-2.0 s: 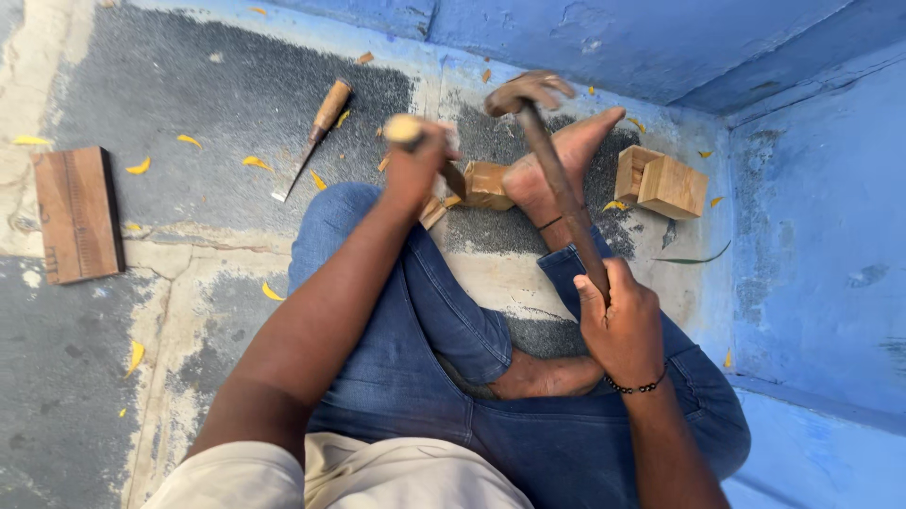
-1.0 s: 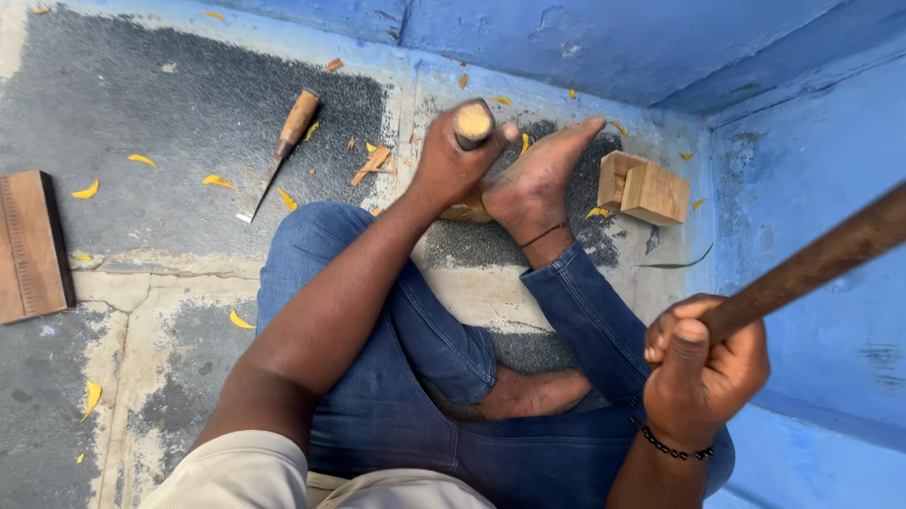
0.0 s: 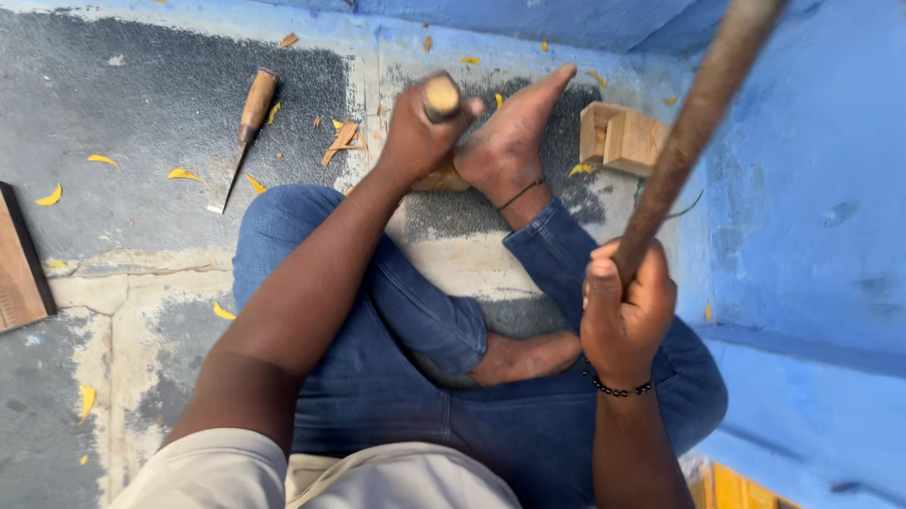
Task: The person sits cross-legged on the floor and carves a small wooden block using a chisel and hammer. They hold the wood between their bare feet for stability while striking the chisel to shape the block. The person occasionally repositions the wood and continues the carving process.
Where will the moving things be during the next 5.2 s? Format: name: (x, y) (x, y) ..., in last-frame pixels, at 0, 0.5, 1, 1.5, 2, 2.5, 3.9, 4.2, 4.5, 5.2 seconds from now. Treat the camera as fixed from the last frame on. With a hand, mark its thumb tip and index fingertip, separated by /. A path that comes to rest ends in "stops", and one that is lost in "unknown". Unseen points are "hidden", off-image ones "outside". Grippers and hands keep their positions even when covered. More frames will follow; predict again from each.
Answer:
claw hammer: (689, 134) (565, 165) (526, 204) (600, 164) (508, 159) (535, 152) (565, 121) (533, 161) (503, 171) (485, 198)
wide chisel with dark handle: (437, 113) (436, 132) (342, 128) (394, 120) (392, 136) (426, 139) (407, 130) (406, 130) (418, 134) (407, 147)
left hand: (482, 106)/(452, 118) (472, 126)/(451, 131) (313, 68)/(316, 87) (435, 94)/(417, 122) (430, 112)/(423, 121) (465, 138)/(444, 138) (447, 117)/(427, 132) (452, 124)/(432, 129) (460, 128)/(441, 115) (459, 135)/(448, 122)
right hand: (598, 260)/(600, 266) (559, 267)/(572, 269) (538, 283)/(550, 284) (568, 278)/(566, 276) (526, 175)/(557, 170) (553, 192)/(586, 180) (534, 178)/(563, 169) (538, 207)/(568, 209) (524, 203)/(552, 195) (508, 226)/(530, 215)

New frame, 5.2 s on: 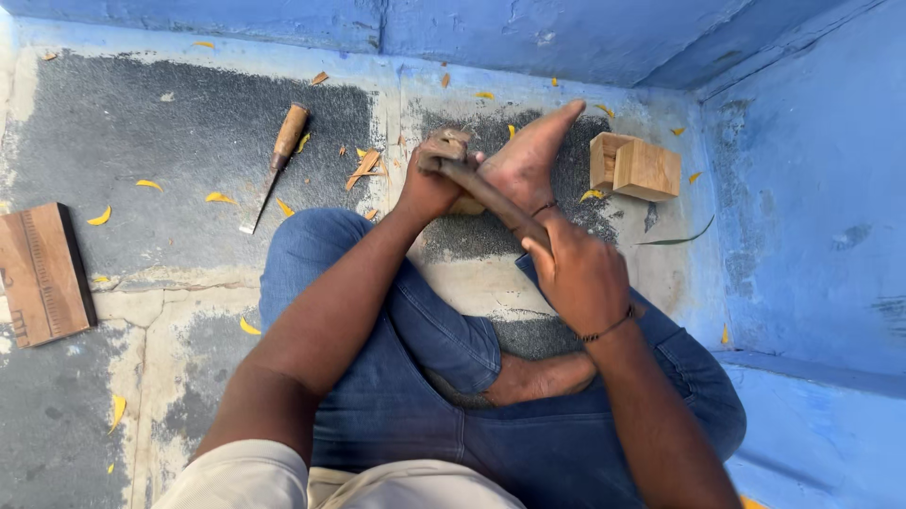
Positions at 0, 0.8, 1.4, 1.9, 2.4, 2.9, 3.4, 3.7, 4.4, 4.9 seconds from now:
claw hammer: (510, 212) (514, 195) (543, 179) (523, 189) (534, 181) (558, 181) (601, 231) (596, 227) (598, 228) (597, 215)
wide chisel with dark handle: (435, 165) (452, 149) (446, 153) (454, 154) (436, 145) (441, 157) (322, 196) (320, 187) (314, 165) (314, 165)
left hand: (483, 156)/(473, 144) (478, 153)/(480, 131) (480, 156)/(462, 154) (480, 156)/(472, 146) (468, 138)/(449, 141) (460, 158)/(452, 141) (370, 199)/(356, 182) (408, 222)/(416, 212) (456, 213)/(463, 155) (453, 213)/(444, 175)
right hand: (530, 239)/(551, 229) (527, 235)/(549, 213) (541, 231)/(562, 223) (526, 233)/(551, 210) (531, 234)/(551, 222) (545, 227)/(552, 235) (590, 228)/(588, 236) (584, 227)/(584, 233) (590, 222)/(585, 231) (589, 205)/(585, 217)

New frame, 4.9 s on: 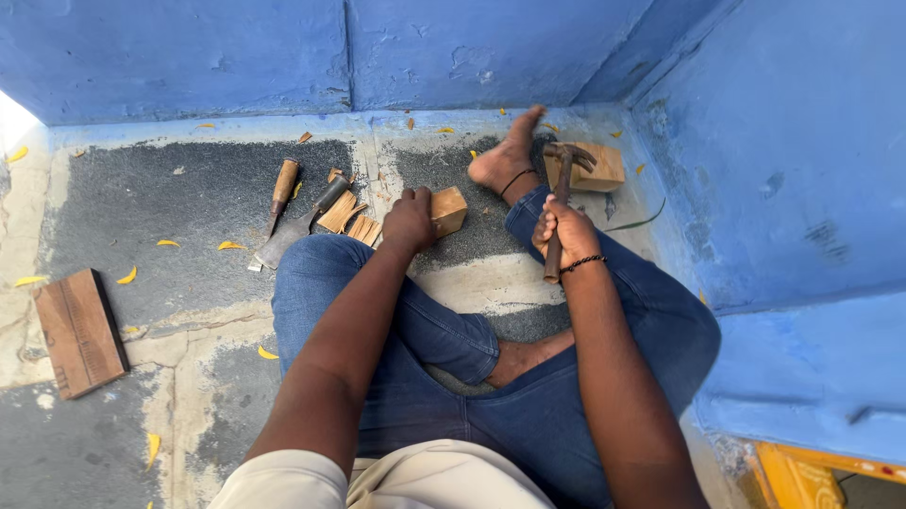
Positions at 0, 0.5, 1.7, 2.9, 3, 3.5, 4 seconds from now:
claw hammer: (559, 205) (571, 229) (561, 174) (511, 219) (510, 226) (504, 218) (498, 217)
small wooden block: (442, 212) (401, 190) (505, 199) (461, 153) (458, 158) (461, 121) (461, 94)
left hand: (437, 228)/(424, 198) (412, 195)/(375, 182) (482, 213)/(492, 183) (447, 138)/(450, 161) (444, 142)/(445, 163) (439, 111)/(447, 130) (444, 98)/(451, 117)
right hand: (550, 198)/(550, 209) (556, 223)/(560, 236) (545, 177)/(551, 187) (493, 221)/(506, 231) (491, 225)/(500, 235) (486, 217)/(490, 228) (480, 219)/(483, 225)

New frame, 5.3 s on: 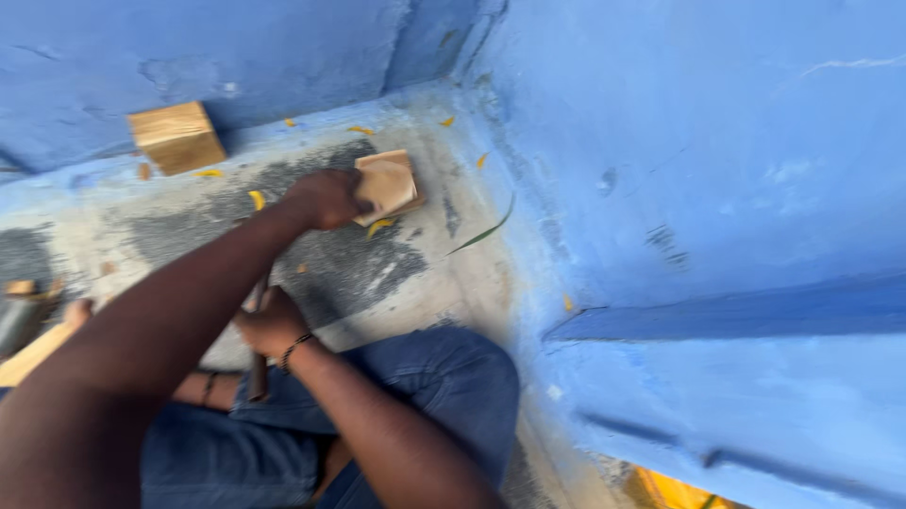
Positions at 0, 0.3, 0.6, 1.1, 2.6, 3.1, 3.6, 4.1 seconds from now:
claw hammer: (259, 304) (281, 295) (302, 302) (304, 302) outside outside (245, 484) (239, 483)
wide chisel with dark handle: (17, 328) (17, 328) (17, 328) (17, 328) (17, 328) (17, 328) (17, 328) outside
small wooden block: (384, 185) (239, 197) (214, 306) (222, 312) (202, 308) (165, 326) (147, 325) (87, 351)
left hand: (378, 209)/(357, 178) (234, 201)/(228, 198) (198, 296)/(205, 276) (207, 332)/(213, 288) (128, 338)/(100, 286) (179, 334)/(146, 277) (193, 321)/(168, 280) (46, 319)/(25, 310)
right hand: (225, 312)/(256, 327) (247, 309)/(265, 315) (277, 315)/(287, 316) (284, 308)/(293, 314) outside outside outside/(234, 483) outside/(230, 485)

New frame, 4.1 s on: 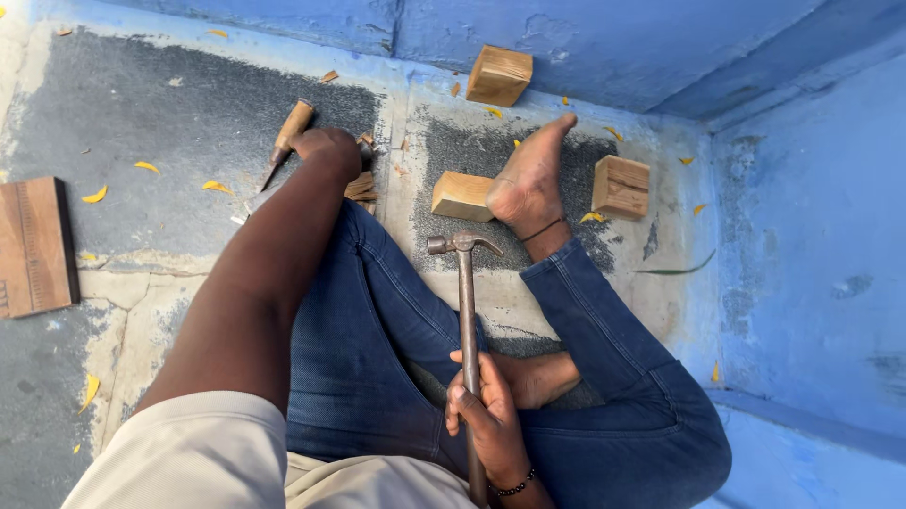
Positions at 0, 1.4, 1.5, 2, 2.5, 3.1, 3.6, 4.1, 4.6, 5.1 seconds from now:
claw hammer: (470, 353) (455, 357) (454, 357) (456, 362) (459, 368) (610, 213) (819, 171) (595, 187) (577, 194) (563, 194)
wide chisel with dark handle: (300, 173) (481, 138) (481, 131) (485, 136) (487, 135) (486, 137) (485, 146) (478, 142) (479, 143) (484, 149)
left hand: (351, 156)/(338, 141) (517, 150)/(499, 140) (518, 146)/(500, 137) (522, 149)/(505, 140) (524, 149)/(507, 139) (521, 147)/(502, 140) (519, 156)/(500, 154) (514, 149)/(505, 139) (511, 148)/(505, 140) (517, 157)/(501, 154)
right hand: (453, 382)/(453, 351) (440, 375)/(440, 361) (440, 374)/(440, 360) (438, 377)/(438, 362) (442, 378)/(444, 363) (609, 276)/(627, 248) (724, 251)/(728, 242) (609, 239)/(633, 234) (604, 249)/(624, 245) (599, 245)/(622, 237)

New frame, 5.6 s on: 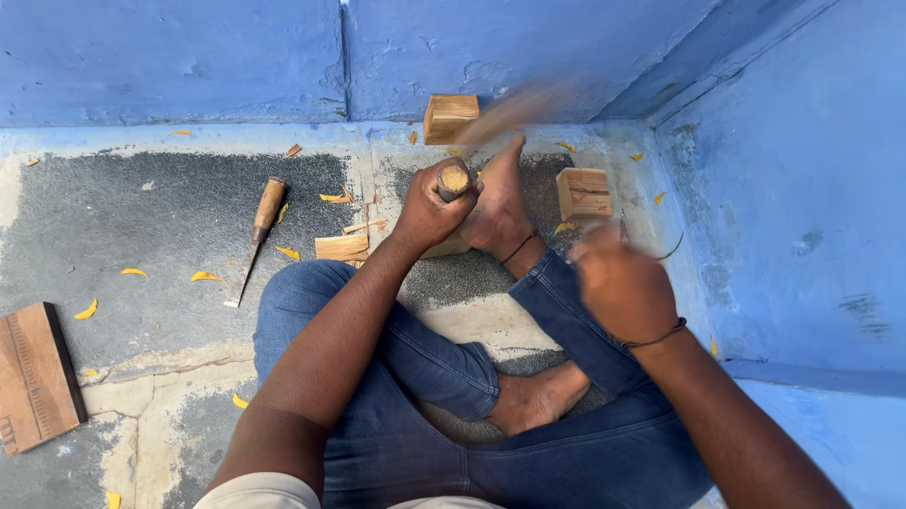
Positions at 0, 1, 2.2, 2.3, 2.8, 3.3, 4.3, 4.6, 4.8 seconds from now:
claw hammer: (563, 191) (603, 175) (776, 224) (835, 208) (587, 177) (586, 254) (792, 237) (559, 200) (577, 221)
wide chisel with dark handle: (450, 188) (449, 188) (447, 194) (447, 195) (446, 190) (425, 202) (470, 189) (445, 199) (403, 219)
left hand: (480, 189)/(469, 188) (478, 190)/(467, 190) (481, 199)/(466, 203) (480, 199)/(466, 205) (473, 199)/(463, 199) (461, 202)/(444, 208) (495, 194)/(486, 190) (477, 196)/(464, 198) (426, 203)/(412, 211)
right hand: (585, 249)/(588, 243) (588, 245)/(604, 248) (687, 230)/(675, 260) (804, 182)/(762, 214) (579, 203)/(584, 197) (559, 260)/(570, 284) (768, 202)/(741, 212) (563, 224)/(575, 223) (550, 230)/(563, 247)

